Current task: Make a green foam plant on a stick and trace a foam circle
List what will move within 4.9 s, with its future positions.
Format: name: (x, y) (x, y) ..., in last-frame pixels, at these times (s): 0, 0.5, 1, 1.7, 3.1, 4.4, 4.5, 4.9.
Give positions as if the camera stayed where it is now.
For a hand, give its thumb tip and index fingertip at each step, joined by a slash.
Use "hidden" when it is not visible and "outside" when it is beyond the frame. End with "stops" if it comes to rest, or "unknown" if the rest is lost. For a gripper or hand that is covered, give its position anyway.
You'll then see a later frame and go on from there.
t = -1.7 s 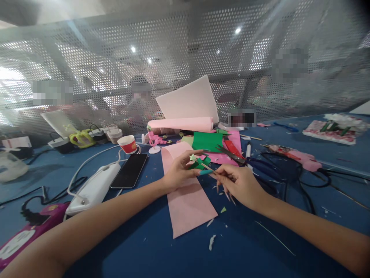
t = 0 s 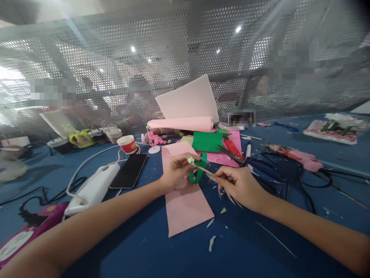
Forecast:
left hand: (199, 167)/(199, 162) (199, 166)/(199, 162) (199, 166)/(198, 162) (200, 166)/(199, 161) (196, 165)/(199, 154) stops

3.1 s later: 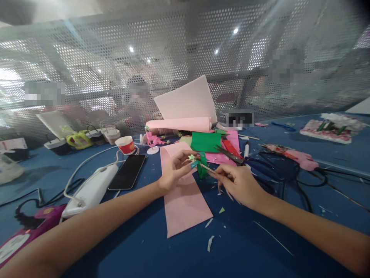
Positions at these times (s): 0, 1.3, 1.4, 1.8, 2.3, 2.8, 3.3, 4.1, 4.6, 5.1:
right hand: (212, 173)/(217, 182) (213, 173)/(217, 182) (213, 173)/(217, 183) (213, 173)/(218, 182) (212, 173)/(216, 181) (208, 175)/(214, 181) (205, 176)/(211, 183) (206, 177)/(213, 185) (205, 178)/(213, 184) (205, 179)/(212, 186)

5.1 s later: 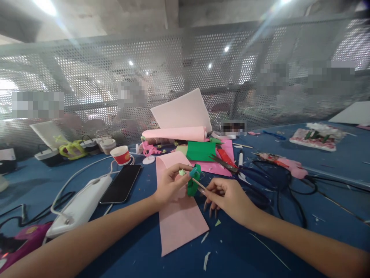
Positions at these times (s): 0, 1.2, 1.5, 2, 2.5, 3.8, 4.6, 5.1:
left hand: (192, 173)/(193, 170) (193, 173)/(193, 169) (192, 173)/(194, 168) (195, 173)/(194, 169) (194, 173)/(195, 170) (193, 176)/(185, 160) (193, 176)/(185, 154) (194, 176)/(190, 157)

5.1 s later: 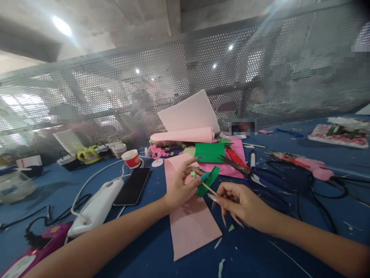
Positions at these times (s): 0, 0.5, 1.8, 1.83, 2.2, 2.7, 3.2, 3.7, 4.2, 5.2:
green foam strip: (209, 181) (208, 180) (208, 179) (209, 178) (207, 179) (208, 179) (205, 182) (204, 182) (201, 187) (203, 185)
left hand: (204, 177)/(199, 158) (203, 176)/(200, 160) (204, 175)/(201, 164) (203, 175)/(201, 164) (205, 178)/(201, 163) (205, 182)/(201, 162) (204, 178)/(201, 164) stops

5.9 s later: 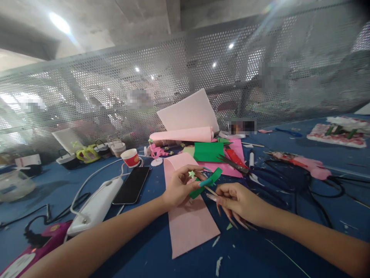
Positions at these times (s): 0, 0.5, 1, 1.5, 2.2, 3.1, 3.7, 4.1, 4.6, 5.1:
green foam strip: (206, 183) (205, 183) (205, 184) (205, 184) (206, 185) (204, 191) (203, 191) (203, 190) (203, 192) (203, 186)
left hand: (205, 184)/(203, 170) (206, 185)/(201, 174) (205, 187)/(201, 174) (204, 187)/(200, 177) (204, 187)/(202, 177) (205, 186)/(204, 184) (205, 187)/(203, 185) (205, 185)/(206, 183) (205, 185)/(202, 187) (205, 180)/(205, 177)

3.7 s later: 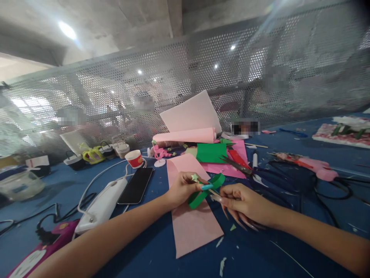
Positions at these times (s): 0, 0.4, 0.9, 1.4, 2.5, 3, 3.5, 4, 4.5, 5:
wooden stick with pale flower tip: (211, 191) (211, 190) (211, 190) (210, 185) (216, 174) (216, 171) (216, 174) (227, 155) (214, 166) (206, 185)
green foam strip: (206, 192) (206, 191) (206, 192) (206, 186) (206, 179) (209, 177) (204, 169) (199, 167) (235, 197) (201, 172)
left hand: (208, 187)/(206, 185) (208, 186)/(208, 183) (208, 186)/(205, 187) (207, 180)/(208, 177) (205, 177)/(205, 167) (205, 176)/(204, 164) (204, 176)/(203, 164) (196, 185)/(201, 164) (222, 183)/(223, 178) (213, 178)/(208, 157)
right hand: (212, 201)/(225, 209) (212, 201)/(225, 209) (211, 202)/(225, 212) (213, 197)/(224, 204) (220, 184)/(224, 192) (222, 181)/(225, 193) (222, 180)/(221, 185) (228, 169)/(231, 174) (219, 184)/(222, 187) (212, 197)/(212, 202)

